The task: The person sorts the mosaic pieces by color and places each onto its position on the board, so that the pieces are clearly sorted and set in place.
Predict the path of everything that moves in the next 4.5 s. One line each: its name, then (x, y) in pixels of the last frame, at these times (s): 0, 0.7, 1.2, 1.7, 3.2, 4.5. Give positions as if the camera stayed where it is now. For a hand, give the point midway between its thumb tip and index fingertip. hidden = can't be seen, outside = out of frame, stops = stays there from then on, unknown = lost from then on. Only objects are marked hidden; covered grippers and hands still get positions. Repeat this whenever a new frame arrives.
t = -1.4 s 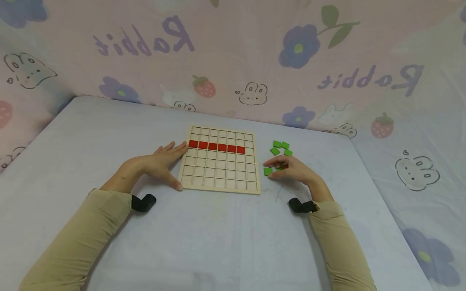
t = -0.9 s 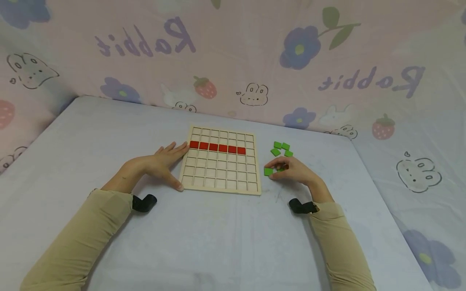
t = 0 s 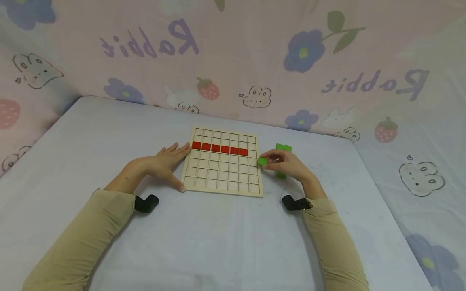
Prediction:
green square mosaic tile: (263, 162) (248, 156) (239, 153) (230, 152) (201, 152) (195, 154)
right hand: (264, 163) (250, 157) (240, 155) (231, 153) (201, 153) (200, 152)

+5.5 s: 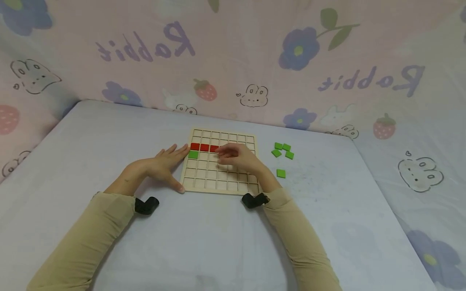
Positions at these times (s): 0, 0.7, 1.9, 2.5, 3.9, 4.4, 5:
right hand: (219, 157) (233, 158) (257, 159) (267, 161) (283, 173) (283, 174) (281, 171)

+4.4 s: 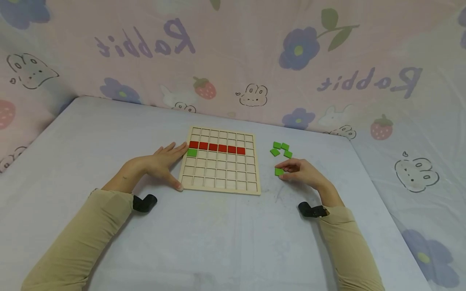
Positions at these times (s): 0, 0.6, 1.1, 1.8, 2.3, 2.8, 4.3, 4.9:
green square mosaic tile: (280, 171) (278, 169) (272, 164) (258, 159) (248, 155) (235, 152) (212, 151) (206, 153)
right hand: (281, 174) (280, 170) (274, 165) (259, 160) (249, 155) (236, 153) (211, 153) (206, 154)

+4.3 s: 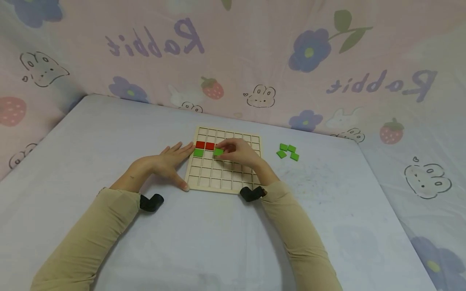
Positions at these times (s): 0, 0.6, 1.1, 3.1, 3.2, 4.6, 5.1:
green square mosaic tile: (218, 152) (213, 153) (208, 154) stops
right hand: (217, 154) (212, 155) (212, 154) (250, 153) (251, 153) (275, 151) (281, 152)

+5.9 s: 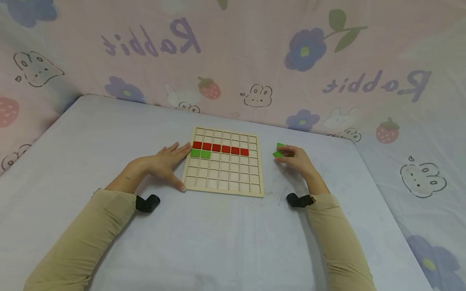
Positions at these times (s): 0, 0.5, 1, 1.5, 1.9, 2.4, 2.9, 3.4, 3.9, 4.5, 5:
green square mosaic tile: (278, 154) (278, 155) (277, 155) (276, 154) (272, 152) (265, 151) (258, 150) (247, 148) (237, 149) (227, 151) (222, 153)
right hand: (279, 154) (279, 155) (279, 155) (278, 153) (273, 152) (267, 151) (259, 150) (248, 148) (238, 149) (228, 152) (222, 155)

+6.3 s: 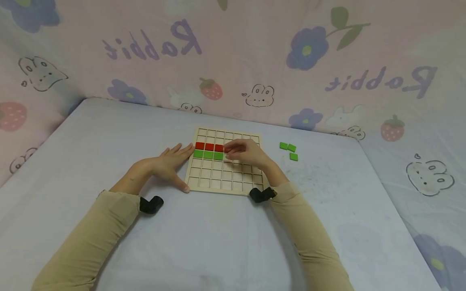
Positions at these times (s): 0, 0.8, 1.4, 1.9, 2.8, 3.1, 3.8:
right hand: (227, 153) (241, 150) (255, 150) (267, 150) (283, 150) (286, 151) (292, 154)

